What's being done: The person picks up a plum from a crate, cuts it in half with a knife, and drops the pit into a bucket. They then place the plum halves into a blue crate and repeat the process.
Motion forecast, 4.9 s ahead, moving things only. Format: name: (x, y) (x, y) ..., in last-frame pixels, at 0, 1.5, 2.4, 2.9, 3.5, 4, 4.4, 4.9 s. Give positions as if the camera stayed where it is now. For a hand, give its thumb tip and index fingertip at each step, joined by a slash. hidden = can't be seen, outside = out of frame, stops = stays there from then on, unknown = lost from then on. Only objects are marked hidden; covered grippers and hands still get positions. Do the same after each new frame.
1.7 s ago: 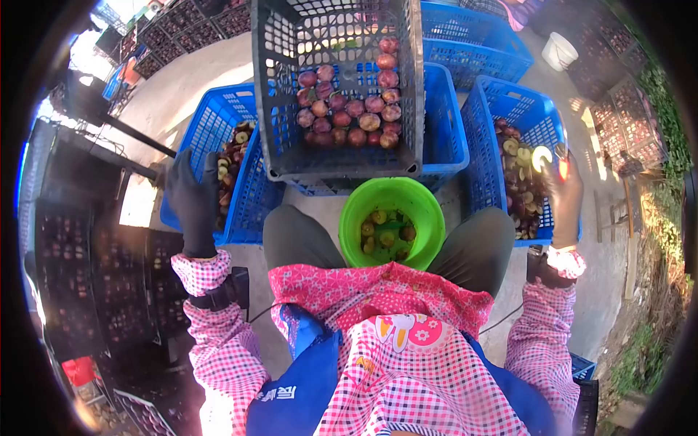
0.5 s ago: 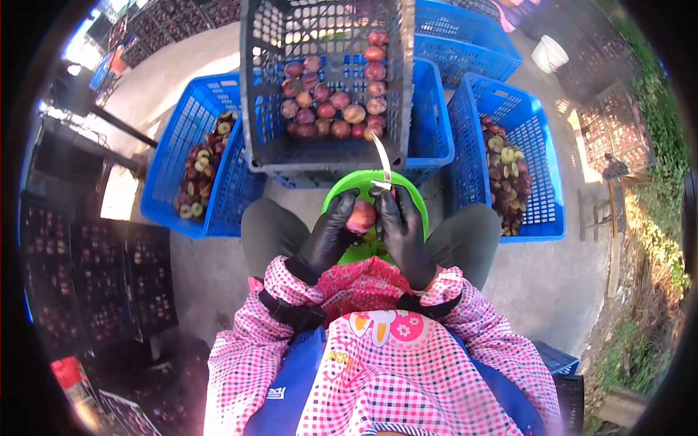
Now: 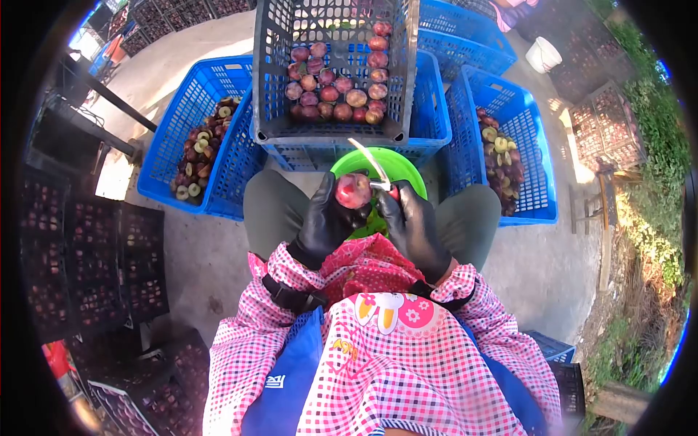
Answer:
red-handled curved knife: (377, 172) (377, 194) (386, 192) (386, 186) (386, 184) (442, 141) (409, 182) (526, 143)
red plum: (352, 191) (361, 174) (387, 178) (383, 174) (398, 203) (389, 202) (372, 228) hidden
yellow-fleshed plum half: hidden hidden hidden hidden hidden (429, 176) (401, 189) hidden
left hand: (328, 174)/(360, 175) (354, 178)/(359, 162) (379, 173)/(384, 161) (386, 189)/(377, 157) (378, 187)/(400, 198) (380, 179)/(405, 203) (361, 189)/(380, 191) (357, 86)/(350, 76)
right hand: (381, 199)/(386, 196) (379, 213)/(388, 209) (385, 208)/(392, 195) (383, 201)/(388, 199) (380, 208)/(398, 190) (436, 165)/(414, 171) (398, 198)/(406, 174) (516, 146)/(521, 144)

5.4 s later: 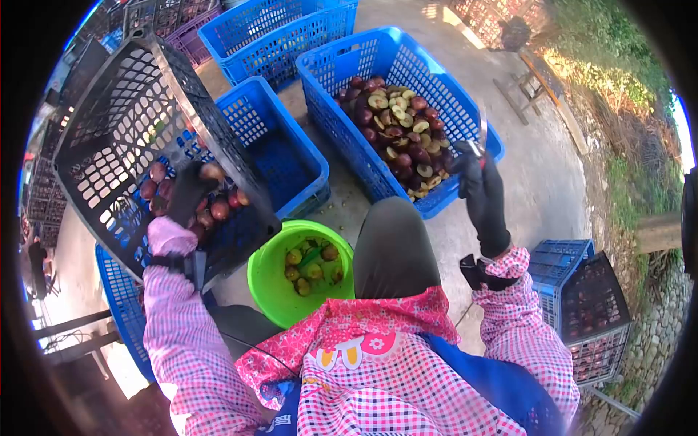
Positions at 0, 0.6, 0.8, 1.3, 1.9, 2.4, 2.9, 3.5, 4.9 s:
red-handled curved knife: (482, 142) (275, 318) (273, 330) (281, 341) (289, 319) (292, 314) (291, 322) (289, 323) (290, 273)
orange-red plum: (211, 172) (273, 325) (280, 329) (274, 316) (275, 307) (281, 309) (277, 315) (274, 321) (311, 326)
left hand: (218, 179)/(225, 179) (246, 337)/(270, 312) (254, 342)/(275, 317) (267, 330)/(268, 307) (273, 328)/(260, 299) (273, 331)/(269, 303) (268, 333)/(265, 300) (283, 339)/(261, 309) (298, 321)/(314, 308)
right hand: (464, 165)/(457, 151) (298, 337)/(300, 325) (296, 347)/(301, 333) (302, 348)/(304, 343) (303, 336)/(310, 325) (303, 332)/(308, 319) (301, 337)/(298, 319) (303, 343)/(300, 325) (305, 326)/(294, 309)

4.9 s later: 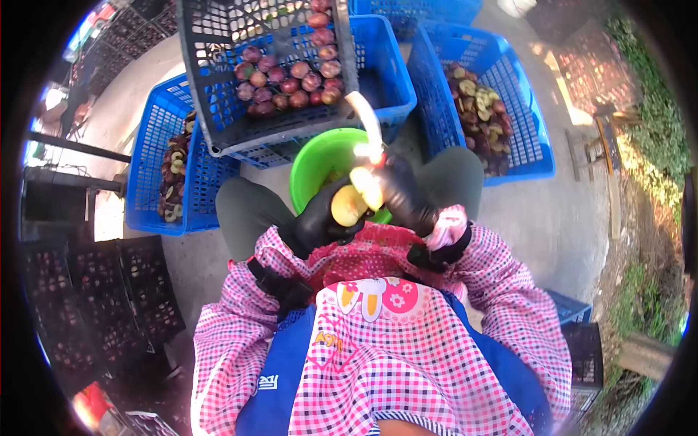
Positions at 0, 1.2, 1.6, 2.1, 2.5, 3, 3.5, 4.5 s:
red-handled curved knife: (372, 133) (497, 103) (512, 94) (336, 130) (329, 148) (330, 153) (342, 156) (340, 175)
purple-red plum: (299, 70) hidden hidden (303, 156) (317, 164) (325, 167) (323, 154) (329, 159)
left hand: (347, 186)/(366, 186) (299, 60)/(292, 56) (313, 49)/(316, 51) (285, 144)/(313, 142) (288, 155)/(328, 153) (309, 161)/(333, 157) (312, 159)/(320, 139) (321, 158)/(332, 145)
right hand: (356, 187)/(352, 172) (487, 115)/(492, 111) (499, 113)/(498, 104) (338, 158)/(335, 159) (338, 175)/(344, 167) (339, 178)/(350, 172) (351, 180)/(355, 175) (339, 191)/(346, 176)

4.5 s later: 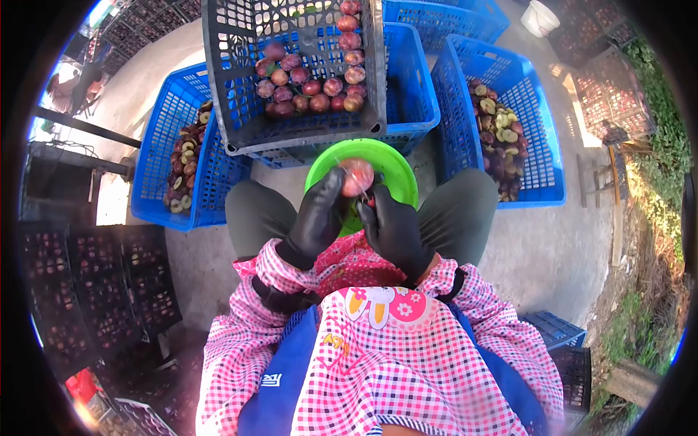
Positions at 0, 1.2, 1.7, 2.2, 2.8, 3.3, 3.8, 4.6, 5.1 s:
red-handled curved knife: (363, 192) (369, 159) (402, 134) (533, 113) (543, 160) (464, 106) (353, 170) (362, 190) (359, 188)
purple-red plum: (354, 177) (366, 193) (364, 199) (195, 165) hidden hidden hidden hidden hidden
pinkish-red plum: (333, 86) (333, 86) (333, 86) (333, 86) (337, 82) (343, 76) (348, 183) (344, 181) (342, 171)
yellow-fleshed plum half: hidden hidden (393, 184) (506, 130) hidden hidden hidden hidden hidden
left hand: (347, 176)/(357, 160) (341, 187)/(362, 183) (355, 193)/(377, 194) (191, 164)/(194, 153) (341, 83)/(341, 81) (320, 74)/(340, 69) (325, 173)/(358, 172) (331, 175)/(351, 165) (330, 180)/(335, 157)
right hand: (361, 209)/(368, 194) (348, 204)/(371, 177) (385, 186)/(379, 178) (518, 130)/(513, 125) (530, 167)/(533, 161) (465, 134)/(457, 126) (363, 199)/(374, 193) (376, 203)/(375, 219) (361, 210)/(370, 204)

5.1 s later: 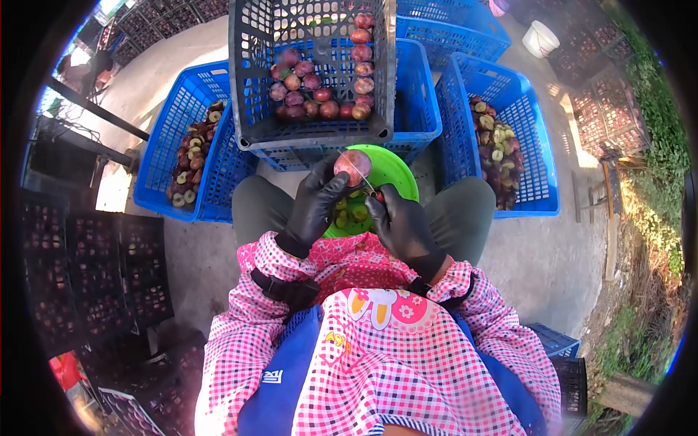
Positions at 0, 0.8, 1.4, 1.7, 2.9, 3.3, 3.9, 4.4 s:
red-handled curved knife: (368, 183) (369, 182) (369, 183) (410, 151) (367, 178) (548, 134) (541, 179) (398, 151)
pinkish-red plum: (352, 168) (366, 171) (364, 174) (349, 175) (357, 224) hidden hidden hidden
red-yellow plum: (361, 111) (361, 111) (361, 111) (361, 111) (361, 111) (361, 111) (360, 118) (357, 129)
yellow-fleshed plum half: hidden hidden hidden hidden (367, 193) (510, 143) hidden hidden
left hand: (341, 174)/(346, 156) (369, 179)/(364, 149) (364, 181)/(361, 155) (343, 175)/(352, 164) (354, 194)/(376, 193) (219, 99)/(206, 88) (360, 110)/(355, 106) (339, 109)/(367, 119)
right hand: (369, 203)/(377, 199) (368, 205)/(376, 199) (367, 206)/(370, 201) (383, 193)/(396, 171) (364, 205)/(365, 181) (529, 138)/(534, 136) (530, 182)/(527, 183) (402, 179)/(404, 169)

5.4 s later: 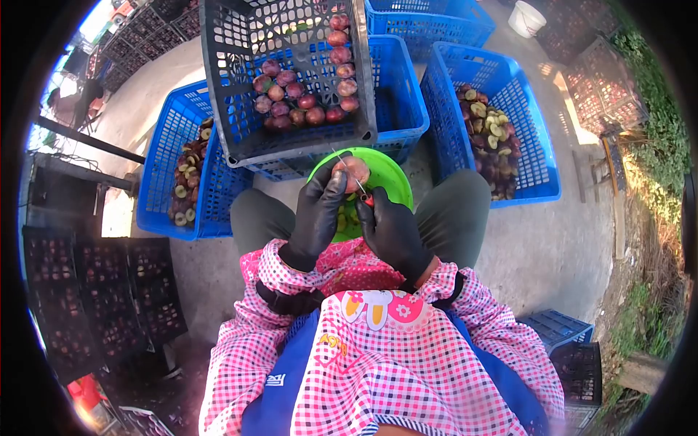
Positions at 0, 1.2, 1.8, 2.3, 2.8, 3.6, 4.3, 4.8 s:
red-handled curved knife: (359, 185) (359, 187) (361, 150) (359, 184) (393, 136) (455, 97) (346, 163) (521, 109)
red-yellow plum: (351, 174) (351, 176) (348, 187) (374, 204) (352, 188) (308, 179) (341, 178) (157, 173)
left hand: (334, 171)/(350, 160) (350, 182)/(349, 164) (327, 176)/(355, 174) (361, 197)/(377, 204) (341, 173)/(372, 188) (319, 188)/(316, 164) (329, 176)/(342, 165) (230, 125)/(224, 113)
right hand: (358, 209)/(368, 202) (358, 212)/(368, 209) (355, 205)/(372, 170) (356, 207)/(373, 192) (390, 168)/(377, 168) (432, 125)/(440, 118) (344, 194)/(352, 174) (496, 114)/(505, 109)

